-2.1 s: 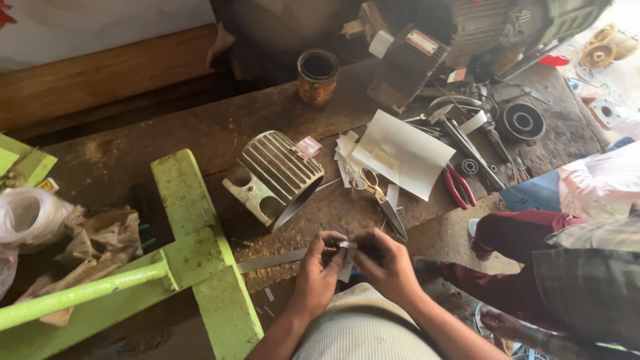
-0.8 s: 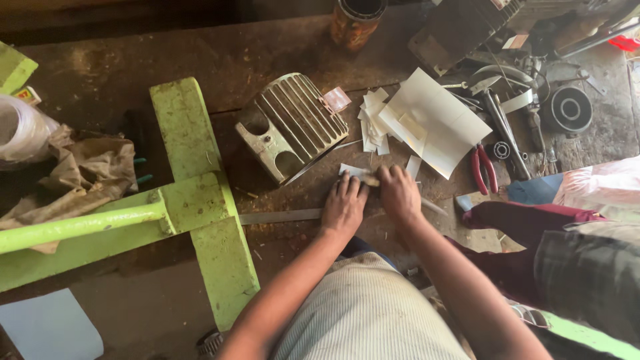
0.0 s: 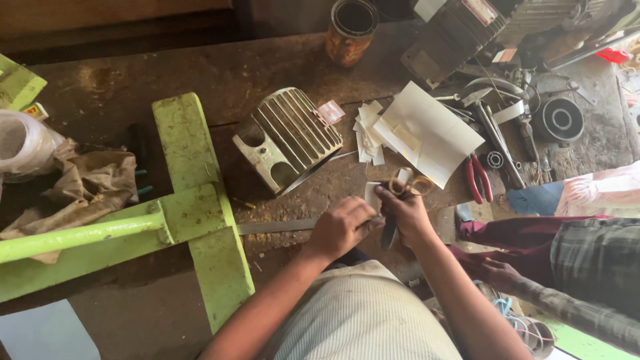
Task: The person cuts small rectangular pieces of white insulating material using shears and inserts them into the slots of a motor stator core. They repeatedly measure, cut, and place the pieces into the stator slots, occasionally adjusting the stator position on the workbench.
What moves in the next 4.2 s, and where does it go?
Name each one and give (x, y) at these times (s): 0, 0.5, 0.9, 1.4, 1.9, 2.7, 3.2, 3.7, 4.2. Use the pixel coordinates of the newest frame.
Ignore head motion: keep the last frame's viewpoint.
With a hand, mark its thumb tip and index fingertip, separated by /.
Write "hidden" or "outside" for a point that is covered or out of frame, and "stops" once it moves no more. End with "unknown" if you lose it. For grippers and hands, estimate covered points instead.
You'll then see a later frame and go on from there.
brass-handled shears: (397, 205) (403, 209) (391, 205) (395, 193) (402, 176) stops
small white insulation piece: (372, 196) (335, 174) (346, 182) (346, 182) (378, 180) (373, 178) (331, 151) hidden hidden
left hand: (370, 220)/(371, 209) (361, 178)/(362, 176) (351, 209)/(354, 198) (358, 205)/(359, 197) (369, 182)/(371, 172) (278, 129)/(268, 101) (277, 143)/(256, 119) stops
right hand: (381, 191)/(377, 189) (384, 184)/(393, 183) (373, 192)/(372, 180) (375, 184)/(373, 175) (378, 202)/(386, 173) (370, 183)/(372, 170) (330, 155)/(332, 145) (326, 153)/(327, 147) (328, 158)/(330, 149)

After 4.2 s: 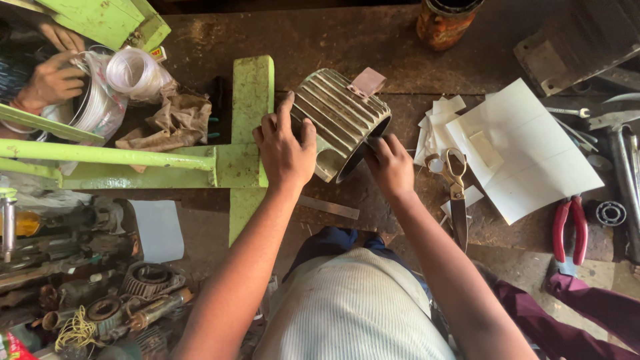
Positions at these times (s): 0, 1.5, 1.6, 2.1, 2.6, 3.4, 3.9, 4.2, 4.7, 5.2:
small white insulation piece: hidden hidden hidden (411, 201) (418, 234) (374, 256) (363, 253) (363, 250) (344, 262) (335, 265)
left hand: (307, 124)/(289, 96) (308, 124)/(290, 97) (309, 124)/(290, 97) (385, 228)/(395, 207) (425, 212)/(429, 207) (381, 242)/(384, 235) (361, 243)/(359, 235) (359, 260)/(364, 226) (344, 256)/(348, 247) (341, 250)/(345, 243)
right hand: (367, 150)/(372, 140) (410, 179)/(421, 159) (409, 186)/(415, 166) (403, 245)/(407, 219) (426, 240)/(430, 228) (386, 248)/(395, 240) (377, 249)/(380, 241) (373, 250)/(379, 239) (357, 271)/(361, 258) (351, 258)/(353, 249)

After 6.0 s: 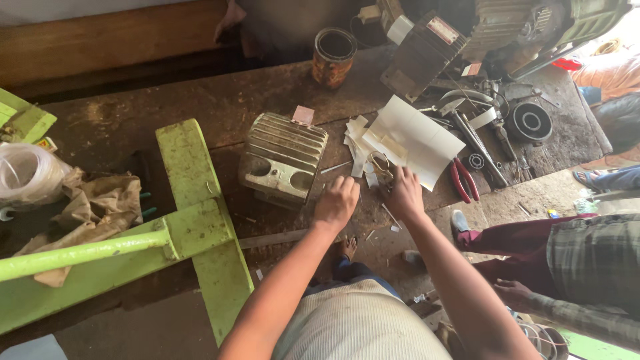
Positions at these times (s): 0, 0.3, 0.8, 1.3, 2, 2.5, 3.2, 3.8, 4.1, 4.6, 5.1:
brass-handled shears: (387, 180) (391, 194) (383, 202) (384, 213) (390, 209) (384, 215) (386, 181) stops
small white insulation piece: (340, 210) (337, 199) (337, 196) (348, 192) (331, 190) (339, 191) (370, 181) (356, 206) (317, 185) hidden hidden
left hand: (357, 194)/(356, 194) (347, 227)/(349, 207) (347, 220)/(348, 208) (359, 211)/(365, 208) (356, 197)/(354, 197) (346, 215)/(347, 208) (366, 197)/(360, 193) (342, 210)/(341, 204) (317, 222)/(315, 221) (287, 231)/(285, 230) (225, 156)/(217, 162)
right hand: (377, 183)/(386, 169) (376, 183)/(378, 176) (363, 198)/(365, 192) (363, 199)/(361, 205) (368, 188)/(377, 189) (364, 201)/(362, 194) (375, 178)/(371, 168) (364, 217)/(358, 195) (319, 188)/(318, 188) (305, 181)/(307, 183) (314, 186)/(314, 181)

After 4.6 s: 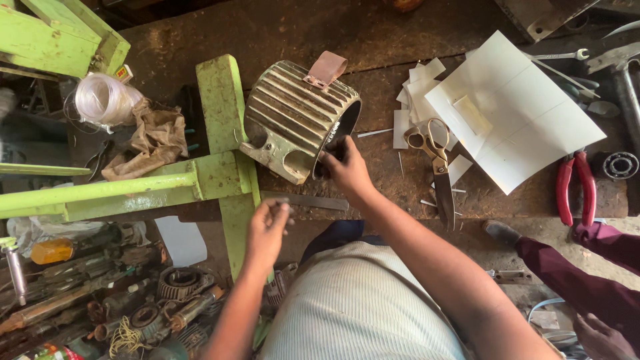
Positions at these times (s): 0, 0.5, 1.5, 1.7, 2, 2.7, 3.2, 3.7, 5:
ribbed metal motor stator: (302, 121) (301, 121) (299, 122) (300, 122) (299, 122) (279, 132) (288, 120) (288, 129) (278, 143)
small white insulation piece: (401, 129) (401, 129) (401, 129) (401, 129) (401, 129) (401, 129) (401, 129) (401, 129) (383, 212)
left hand: (285, 207)/(287, 203) (231, 115)/(237, 113) (232, 108)/(251, 108) (231, 109)/(247, 111) (244, 141)/(252, 128) (227, 92)/(229, 103) (238, 81)/(232, 91) (234, 99)/(232, 111) (268, 195)/(231, 178)
right hand: (321, 152)/(325, 153) (325, 162)/(331, 155) (321, 157)/(330, 143) (324, 166)/(335, 154) (317, 197)/(330, 180) (280, 135)/(294, 152) (291, 123)/(295, 144) (349, 141)/(357, 139) (392, 218)/(391, 207)

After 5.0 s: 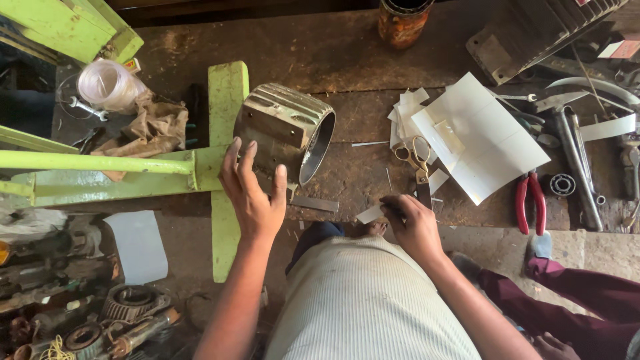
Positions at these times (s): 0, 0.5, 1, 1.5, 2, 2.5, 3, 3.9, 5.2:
ribbed metal motor stator: (284, 138) (282, 136) (282, 136) (282, 136) (282, 136) (282, 136) (282, 136) (269, 133) (277, 130)
small white insulation piece: (371, 213) (332, 207) (288, 201) (267, 213) (273, 207) (273, 205) (197, 158) hidden hidden
left hand: (281, 169)/(253, 147) (352, 218)/(357, 203) (301, 195)/(295, 193) (280, 205)/(276, 209) (289, 198)/(284, 200) (289, 197)/(283, 200) (222, 148)/(214, 150) (253, 107)/(261, 107) (257, 114)/(260, 114)
right hand: (384, 209)/(384, 200) (367, 216)/(367, 206) (330, 158)/(326, 140) (313, 157)/(313, 138) (317, 149)/(319, 130) (320, 159)/(313, 131) (319, 163)/(319, 131) (327, 157)/(331, 132) (324, 154)/(326, 130)

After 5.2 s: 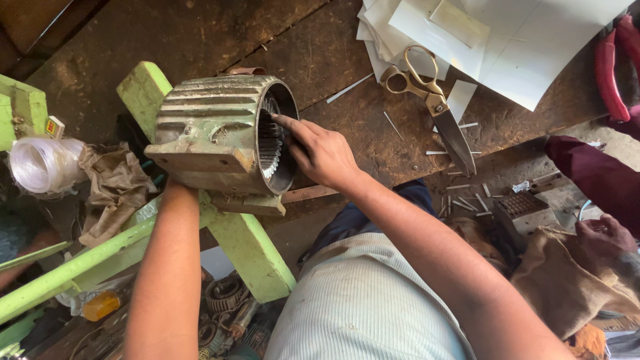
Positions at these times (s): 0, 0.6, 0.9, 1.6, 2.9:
small white insulation piece: hidden hidden (55, 170) (342, 199) (217, 211)
folded yellowish slot liner: hidden hidden (56, 112) (387, 182) hidden
left hand: (199, 119)/(204, 114) (181, 107)/(185, 104) (54, 146)/(50, 141) (367, 195)/(360, 176) (230, 189)/(216, 198)
right hand: (291, 144)/(277, 114) (292, 140)/(286, 116) (299, 136)/(292, 115) (407, 178)/(402, 169) (440, 181)/(437, 158)

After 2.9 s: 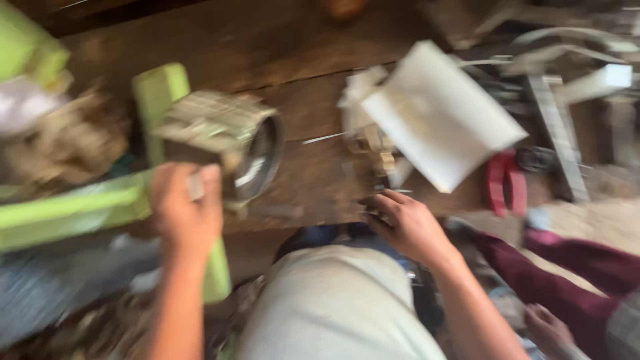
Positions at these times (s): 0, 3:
right hand: (366, 218)/(369, 201) outside

